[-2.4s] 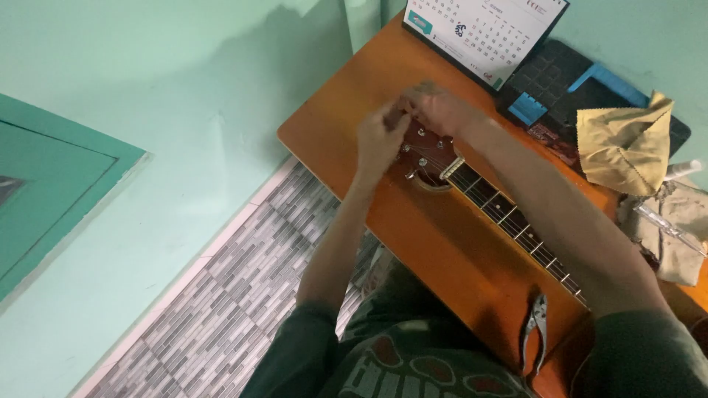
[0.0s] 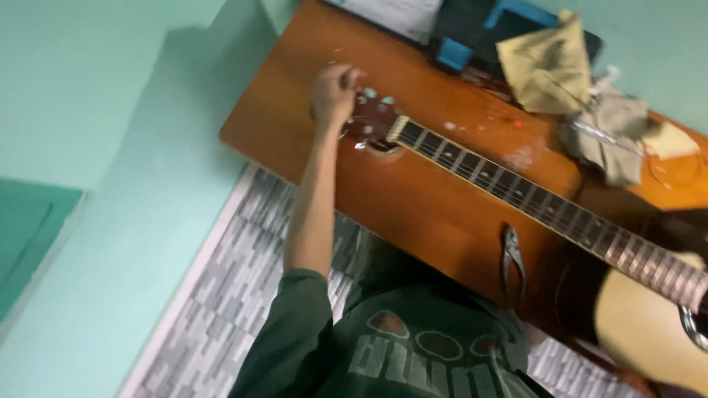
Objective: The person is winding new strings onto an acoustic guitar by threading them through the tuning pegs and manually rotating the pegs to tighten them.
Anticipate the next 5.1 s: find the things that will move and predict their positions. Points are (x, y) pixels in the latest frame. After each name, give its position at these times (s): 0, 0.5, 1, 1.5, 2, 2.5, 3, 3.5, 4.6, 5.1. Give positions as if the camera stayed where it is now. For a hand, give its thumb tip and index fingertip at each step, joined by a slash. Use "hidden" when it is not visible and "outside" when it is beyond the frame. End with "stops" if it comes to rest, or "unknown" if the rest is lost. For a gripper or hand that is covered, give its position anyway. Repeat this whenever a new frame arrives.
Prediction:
left hand: (352, 75)/(362, 79) (369, 69)/(378, 78) (370, 70)/(378, 78) (367, 64)/(377, 74) (370, 67)/(374, 66) (361, 69)/(362, 66) (358, 56)/(359, 50) (362, 65)/(362, 61) (347, 85)/(348, 56) (357, 101)/(351, 56)

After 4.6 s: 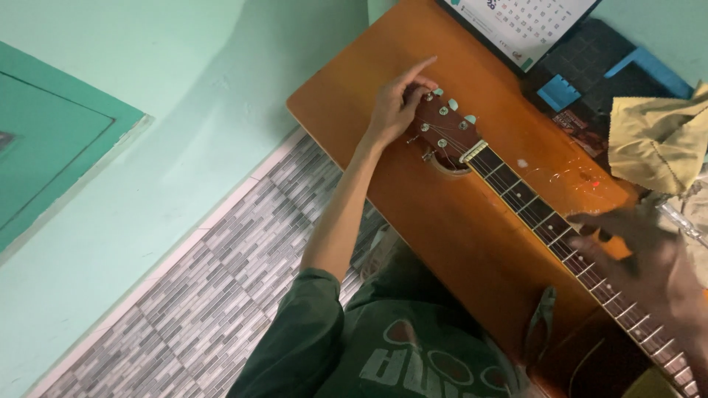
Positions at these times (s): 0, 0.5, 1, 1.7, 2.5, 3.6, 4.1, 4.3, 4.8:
left hand: (423, 87)/(432, 59) (428, 105)/(435, 59) (429, 99)/(437, 63) (430, 100)/(441, 72) (429, 99)/(440, 61) (429, 99)/(442, 61) (440, 83)/(435, 66) (437, 85)/(439, 70) (436, 84)/(441, 78)
right hand: (576, 242)/(576, 217) (498, 96)/(486, 88) (441, 84)/(445, 72) (453, 85)/(441, 76) (436, 90)/(434, 97) (444, 91)/(438, 85) (446, 78)/(448, 84) (443, 87)/(451, 92) (458, 61)/(446, 88)

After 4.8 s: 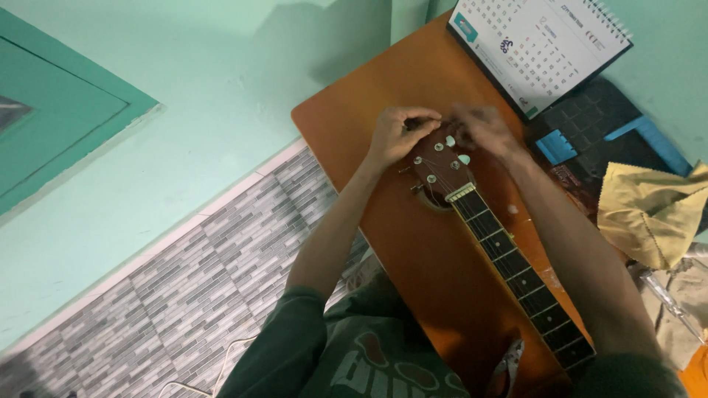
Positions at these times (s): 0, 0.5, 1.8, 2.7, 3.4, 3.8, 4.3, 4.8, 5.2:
left hand: (434, 121)/(440, 116) (434, 119)/(440, 112) (407, 77)/(406, 68) (428, 92)/(437, 86) (434, 100)/(439, 95) (435, 91)/(439, 92) (444, 113)/(446, 111) (442, 124)/(443, 117) (431, 117)/(444, 114)
right hand: (460, 102)/(447, 124) (427, 116)/(438, 121) (449, 129)/(439, 122) (477, 168)/(482, 158) (462, 178)/(459, 179) (455, 192)/(447, 192) (450, 225)/(447, 231) (468, 125)/(474, 123) (450, 146)/(448, 130)

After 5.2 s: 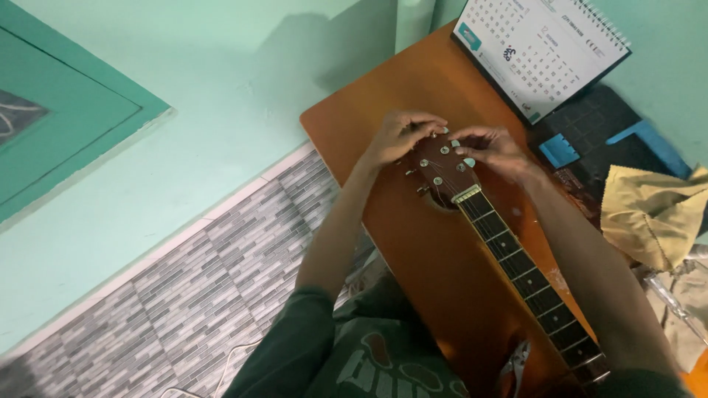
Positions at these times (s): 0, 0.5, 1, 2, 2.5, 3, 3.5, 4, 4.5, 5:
left hand: (435, 123)/(447, 121) (429, 131)/(447, 121) (434, 137)/(443, 134) (435, 133)/(443, 130) (437, 136)/(443, 130) (439, 139)/(445, 131) (435, 138)/(450, 127) (435, 135)/(454, 129) (432, 136)/(455, 115) (433, 138)/(453, 117)
right hand: (453, 151)/(451, 136) (452, 150)/(450, 136) (452, 151)/(451, 141) (447, 130)/(448, 126) (449, 132)/(442, 125) (443, 127)/(442, 133) (446, 137)/(438, 124) (444, 129)/(440, 122) (446, 131)/(441, 125) (445, 122)/(445, 132)

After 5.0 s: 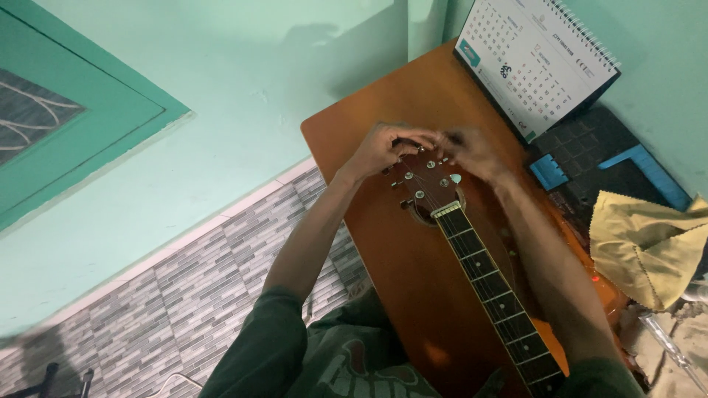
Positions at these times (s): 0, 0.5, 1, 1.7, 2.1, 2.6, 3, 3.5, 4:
left hand: (419, 152)/(437, 132) (420, 151)/(439, 146) (428, 150)/(432, 155) (419, 151)/(424, 147) (420, 143)/(427, 147) (410, 143)/(409, 148) (406, 138)/(411, 144) (405, 134)/(412, 141) (405, 131)/(413, 139)
right hand: (434, 137)/(436, 147) (433, 148)/(431, 138) (435, 150)/(429, 131) (433, 146)/(432, 140) (431, 146)/(432, 133) (435, 151)/(433, 145) stops

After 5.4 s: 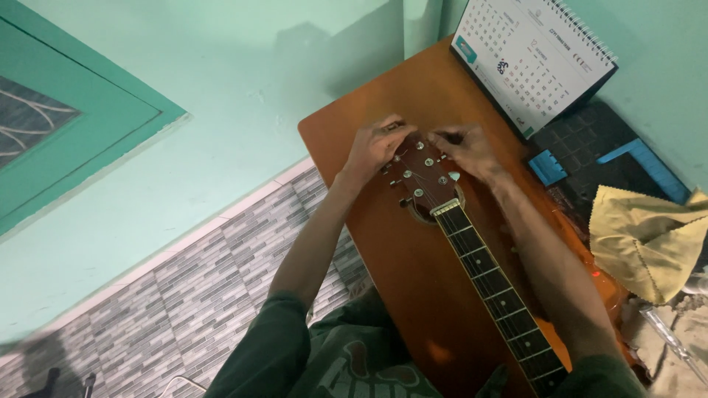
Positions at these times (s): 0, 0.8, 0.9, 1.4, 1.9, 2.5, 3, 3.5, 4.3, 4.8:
left hand: (403, 131)/(415, 131) (402, 140)/(392, 146) (403, 138)/(393, 144) (420, 141)/(404, 152) (416, 135)/(415, 141) (422, 180)/(436, 173) (431, 180)/(440, 184) (408, 173)/(417, 182) (416, 179)/(423, 181) (419, 184)/(426, 188)
right hand: (429, 142)/(429, 139) (426, 167)/(432, 165) (429, 168)/(433, 165) (439, 186)/(441, 184) (438, 192)/(440, 188) (433, 190)/(438, 186) (434, 130)/(442, 150) (420, 135)/(430, 140) (423, 140)/(434, 146) (434, 134)/(433, 143)

